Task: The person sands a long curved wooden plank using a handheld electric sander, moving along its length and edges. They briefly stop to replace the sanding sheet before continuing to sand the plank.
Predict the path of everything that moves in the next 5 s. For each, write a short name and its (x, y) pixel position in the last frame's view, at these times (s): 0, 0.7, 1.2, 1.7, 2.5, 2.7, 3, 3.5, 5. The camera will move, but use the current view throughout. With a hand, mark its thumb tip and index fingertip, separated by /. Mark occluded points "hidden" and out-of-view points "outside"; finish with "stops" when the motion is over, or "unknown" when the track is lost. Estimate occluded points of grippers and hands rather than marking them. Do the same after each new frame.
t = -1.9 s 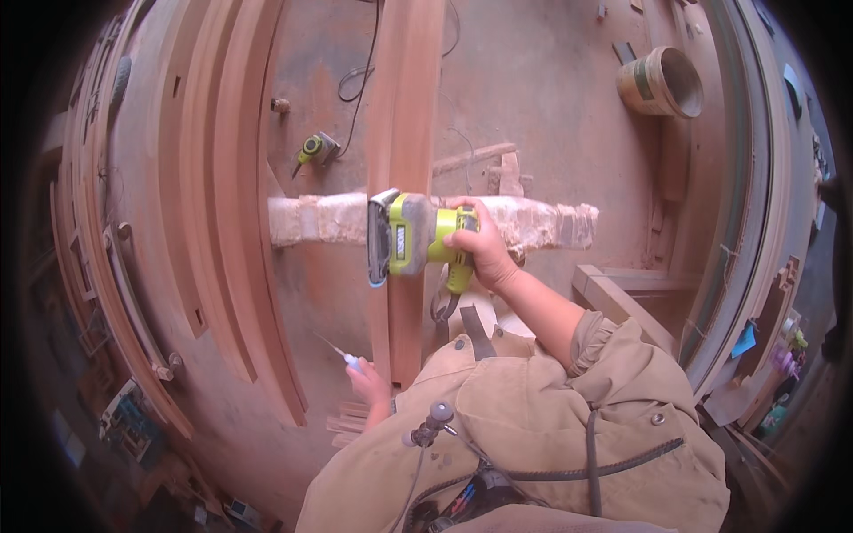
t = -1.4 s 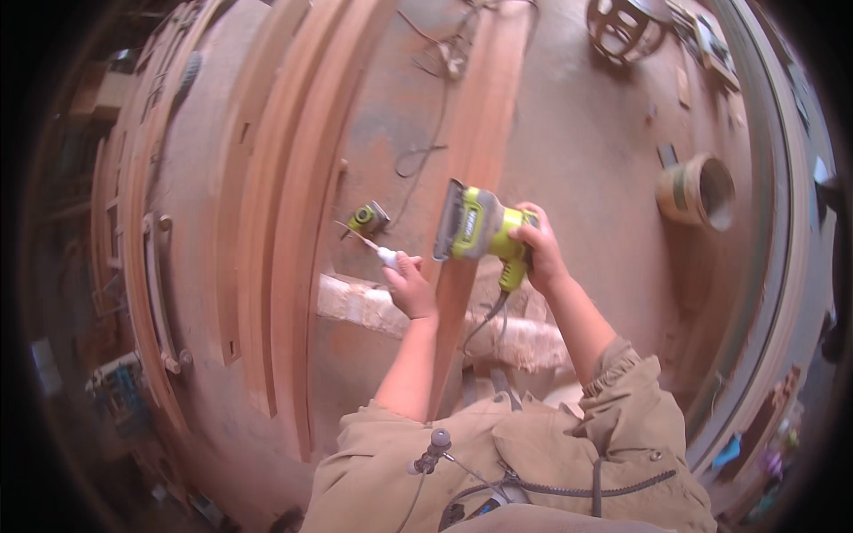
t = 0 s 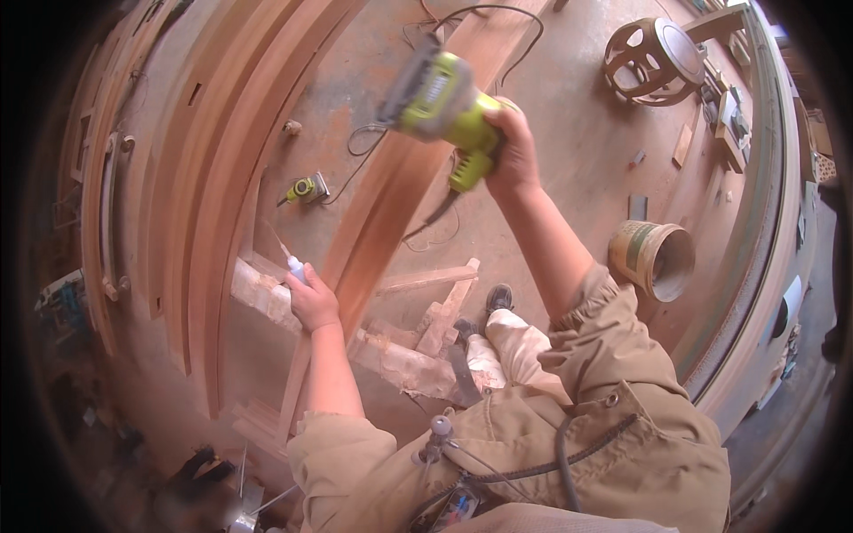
green electric palm sander: (446, 104) (383, 196) (449, 37) (419, 106) outside outside outside outside (642, 34)
small white glue bottle: (297, 269) (291, 283) (297, 288) (302, 300) (491, 20) (453, 69) (399, 70) (437, 24) outside
left hand: (309, 262)/(300, 270) (299, 280)/(294, 289) (306, 283)/(298, 286) (308, 294)/(299, 299) (499, 28)/(487, 14) (466, 71)/(451, 63) (422, 61)/(415, 74) (452, 14)/(442, 33) outside
right hand: (493, 111)/(487, 100) (404, 219)/(387, 184) (448, 19)/outside (424, 145)/(395, 119) outside outside outside outside (660, 49)/(649, 28)

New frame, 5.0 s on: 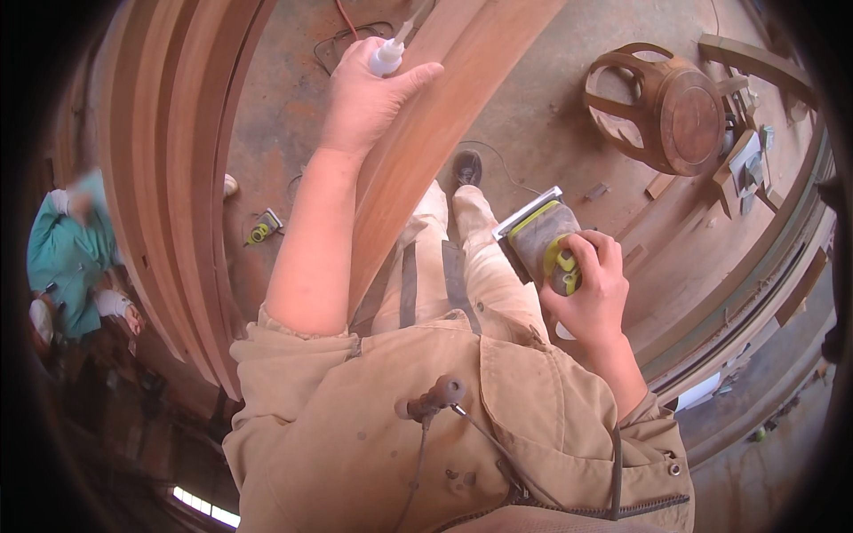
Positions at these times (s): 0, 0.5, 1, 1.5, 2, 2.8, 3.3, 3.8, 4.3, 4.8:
green electric palm sander: (548, 245) (545, 259) (545, 260) (678, 307) (718, 311) (746, 357) (645, 382) (630, 407) (627, 396) (670, 389)
small white glue bottle: (386, 57) (321, 222) (298, 245) (296, 191) (370, 172) (683, 161) (740, 260) (742, 326) (733, 310) (746, 337)
worn dust-stained sanding sheet: (526, 212) (525, 227) (529, 217) (684, 269) (741, 294) (767, 343) (664, 376) (644, 403) (640, 391) hidden
left hand: (432, 71)/(400, 68) (359, 224)/(327, 217) (325, 236)/(316, 228) (319, 176)/(313, 185) (401, 142)/(389, 150) (669, 162)/(651, 146) (726, 258)/(723, 243) (731, 327)/(739, 321) (727, 305)/(733, 299) (688, 383)/(689, 370)
right hand: (559, 279)/(566, 242) (557, 290)/(567, 254) (553, 294)/(585, 275) (684, 352)/(693, 318) (737, 322)/(742, 307) (744, 380)/(754, 359) (635, 402)/(647, 386) (622, 421)/(631, 403) (625, 410)/(629, 396) (663, 392)/(668, 393)

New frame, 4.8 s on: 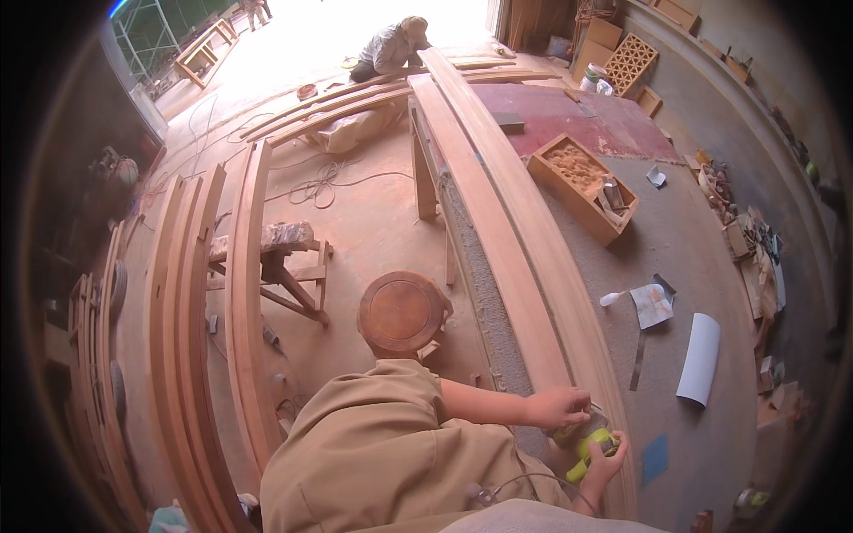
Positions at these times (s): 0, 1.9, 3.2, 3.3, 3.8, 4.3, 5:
green electric palm sander: (588, 437) (555, 418) (549, 415) (548, 414) (543, 418) (547, 419) (554, 422)
left hand: (582, 418)/(578, 408) (565, 400)/(538, 411) (559, 382)/(525, 402) (556, 380)/(525, 401) (549, 382)/(528, 390) (523, 428)/(514, 410) (520, 436)/(510, 415)
right hand: (595, 444)/(610, 433) (579, 419)/(576, 417) (576, 405)/(567, 420) (578, 403)/(566, 418) (575, 399)/(567, 407) (552, 442)/(551, 433) (573, 446)/(557, 444)

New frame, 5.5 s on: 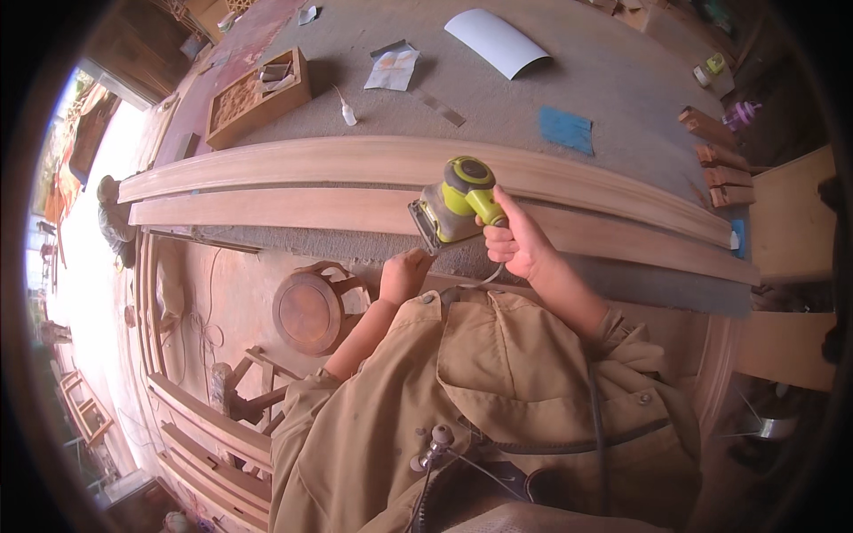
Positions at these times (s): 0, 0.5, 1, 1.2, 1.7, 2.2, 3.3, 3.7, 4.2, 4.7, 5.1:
green electric palm sander: (456, 200) (483, 205) (501, 203) (500, 210) (504, 208) (511, 214) (502, 208) (507, 230) (519, 241) stops
worn dust-stained sanding sheet: hidden hidden (335, 169) (419, 221) (543, 331) (518, 350) hidden hidden hidden hidden hidden
blue-backed gray sanding sheet: (565, 129) (565, 129) (565, 129) (565, 129) (565, 129) (565, 129) (562, 128) (561, 125) (495, 189) (486, 161) (472, 168)
left hand: (436, 258)/(423, 263) (449, 252)/(449, 263) (324, 220)/(328, 209) (355, 235)/(374, 214) (479, 316)/(516, 303) (507, 222)/(517, 208) (504, 217)/(489, 184) (526, 267)/(517, 235) (516, 225)/(508, 223) (473, 188)/(463, 191) (463, 202)/(457, 209)
right hand: (500, 184)/(482, 221) (534, 202)/(507, 232) (543, 209)/(520, 240) (530, 224)/(510, 248) (592, 311)/(569, 328) (521, 355)/(514, 359) (573, 135)/(577, 123) (576, 123)/(576, 122) (525, 232)/(516, 210) (518, 191)/(520, 193) (515, 188)/(513, 195)

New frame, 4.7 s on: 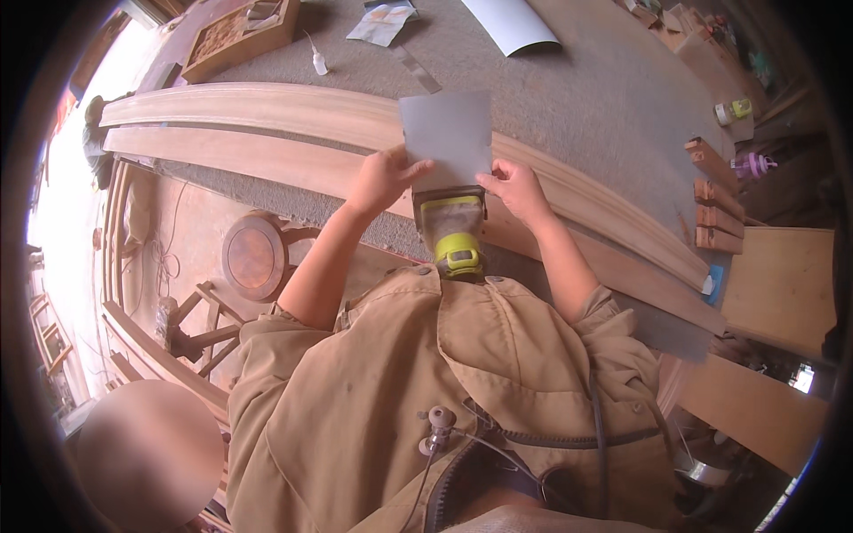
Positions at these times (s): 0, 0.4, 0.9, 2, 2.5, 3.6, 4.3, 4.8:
blue-backed gray sanding sheet: (446, 137) (430, 142) (432, 145) (438, 144) (429, 144) (425, 150) stops
left hand: (425, 164)/(417, 164) (414, 176)/(407, 181) (410, 177)/(406, 183) (411, 183)/(407, 191) (407, 189)/(401, 196) (405, 198)/(390, 205) (420, 228)/(414, 201) (407, 214)/(405, 169)
right hand: (476, 177)/(480, 178) (473, 172)/(471, 179) (473, 177)/(474, 182) (476, 178)/(476, 183) (473, 176)/(473, 181) (470, 178)/(474, 181) (471, 177)/(471, 173) (482, 263)/(477, 264)

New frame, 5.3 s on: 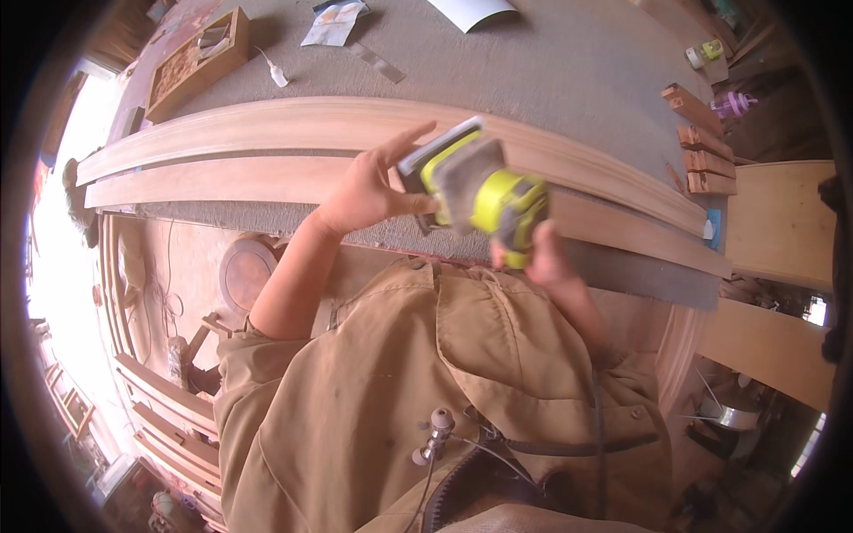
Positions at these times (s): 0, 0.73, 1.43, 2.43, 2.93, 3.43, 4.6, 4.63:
green electric palm sander: (477, 189) (466, 234) (467, 230) (467, 229) (467, 227) (465, 229) (469, 209) (470, 211)
blue-backed gray sanding sheet: (440, 141) (452, 270) (451, 266) (463, 269) (467, 266) (452, 265) (467, 234) (470, 235)
left hand: (430, 203)/(430, 129) (437, 245)/(453, 252) (433, 283)/(437, 264) (436, 285)/(449, 267) (445, 287)/(460, 271) (444, 259)/(439, 223) (458, 235)/(430, 211) (459, 233)/(428, 210)
right hand: (554, 219)/(492, 221) (492, 250)/(484, 253) (473, 268)/(480, 265) (486, 284)/(484, 280) (481, 283)/(481, 277) (481, 271)/(489, 248) (455, 181)/(470, 191) (457, 182)/(469, 191)

